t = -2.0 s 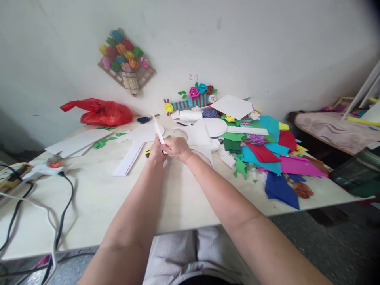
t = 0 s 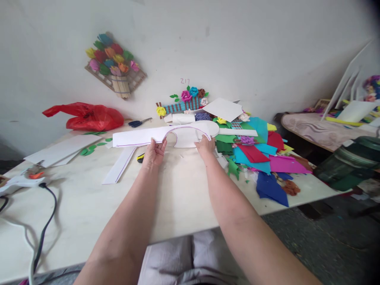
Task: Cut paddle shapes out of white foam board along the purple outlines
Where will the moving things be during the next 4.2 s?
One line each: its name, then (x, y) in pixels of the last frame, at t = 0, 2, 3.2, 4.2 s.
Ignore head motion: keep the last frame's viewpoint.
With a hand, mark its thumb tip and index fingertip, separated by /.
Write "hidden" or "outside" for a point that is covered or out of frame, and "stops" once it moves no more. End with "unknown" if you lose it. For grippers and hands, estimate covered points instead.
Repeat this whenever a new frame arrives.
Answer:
white foam board strip with purple line: (145, 137) (146, 138) (135, 140) (146, 142)
black-handled scissors: hidden (196, 143) (178, 147) (174, 148)
curved white foam offcut: (193, 127) (193, 125) (180, 117) (195, 129)
left hand: (153, 138)/(156, 137) (152, 139)/(155, 137) (145, 139)/(149, 134) (159, 140)/(161, 139)
right hand: (196, 142)/(202, 137) (196, 141)/(197, 140) (170, 144)/(174, 148) (163, 143)/(169, 150)

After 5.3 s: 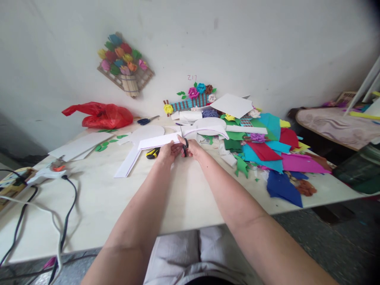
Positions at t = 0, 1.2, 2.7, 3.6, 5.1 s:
white foam board strip with purple line: (160, 141) (161, 129) (221, 117) (247, 124) (248, 125)
black-handled scissors: (184, 144) (186, 141) (197, 144) stops
left hand: (173, 142)/(176, 140) (170, 140)/(171, 142) (181, 136)/(183, 139) (188, 145)/(188, 144) (143, 151)/(133, 148)
right hand: (176, 136)/(180, 147) (187, 145)/(191, 144) (213, 126)/(213, 129) (230, 129)/(232, 125) (178, 146)/(175, 143)

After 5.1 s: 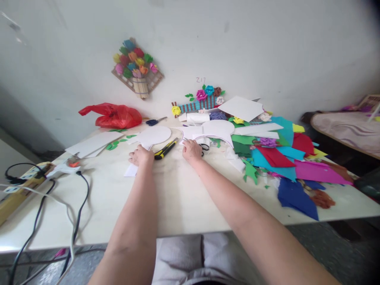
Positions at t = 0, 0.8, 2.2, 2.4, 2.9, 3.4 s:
white foam paddle with round head: (148, 142) (168, 126) (191, 130) stops
left hand: (151, 152)/(141, 148) (165, 140)/(157, 128) (184, 146)/(179, 134) stops
right hand: (185, 147)/(182, 144) (183, 139)/(181, 141) (193, 138)/(190, 139) (192, 139)/(191, 139) (190, 139)/(190, 140) (187, 141)/(186, 143)

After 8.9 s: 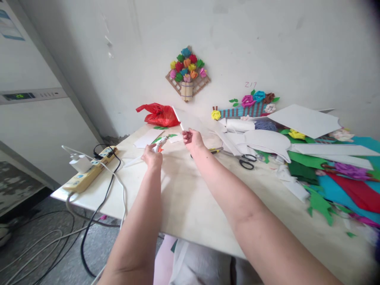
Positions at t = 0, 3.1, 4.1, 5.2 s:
white hot glue gun with orange trigger: (158, 146) (150, 158) stops
large white foam sheet: (179, 120) (128, 129) hidden hidden
narrow white foam sheet: (147, 139) (124, 134) hidden hidden
left hand: (159, 153)/(156, 145) (131, 130)/(128, 130) (154, 144)/(148, 138) (154, 158)/(150, 151)
right hand: (188, 130)/(187, 130) (165, 151)/(163, 150) (172, 152)/(169, 152) (182, 153)/(179, 151)

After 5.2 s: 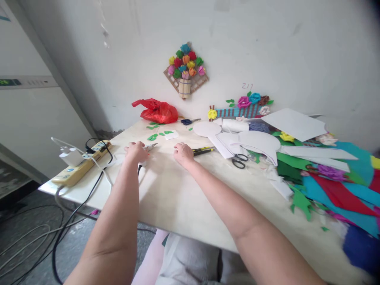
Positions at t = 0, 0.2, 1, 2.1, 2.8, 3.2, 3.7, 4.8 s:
white foam paddle with round head: (212, 135) (212, 135) (211, 134) (270, 112) (323, 122) (325, 119) (307, 132) (305, 132)
curved white foam offcut: (259, 145) (259, 145) (259, 145) (259, 145) (259, 145) (259, 145) (259, 145) (238, 137)
right hand: (176, 151)/(174, 149) (185, 148)/(182, 146) (220, 151)/(222, 147) (260, 149)/(269, 142) (303, 152)/(314, 148) (304, 151)/(314, 147) (285, 146)/(286, 141) (239, 149)/(239, 147)

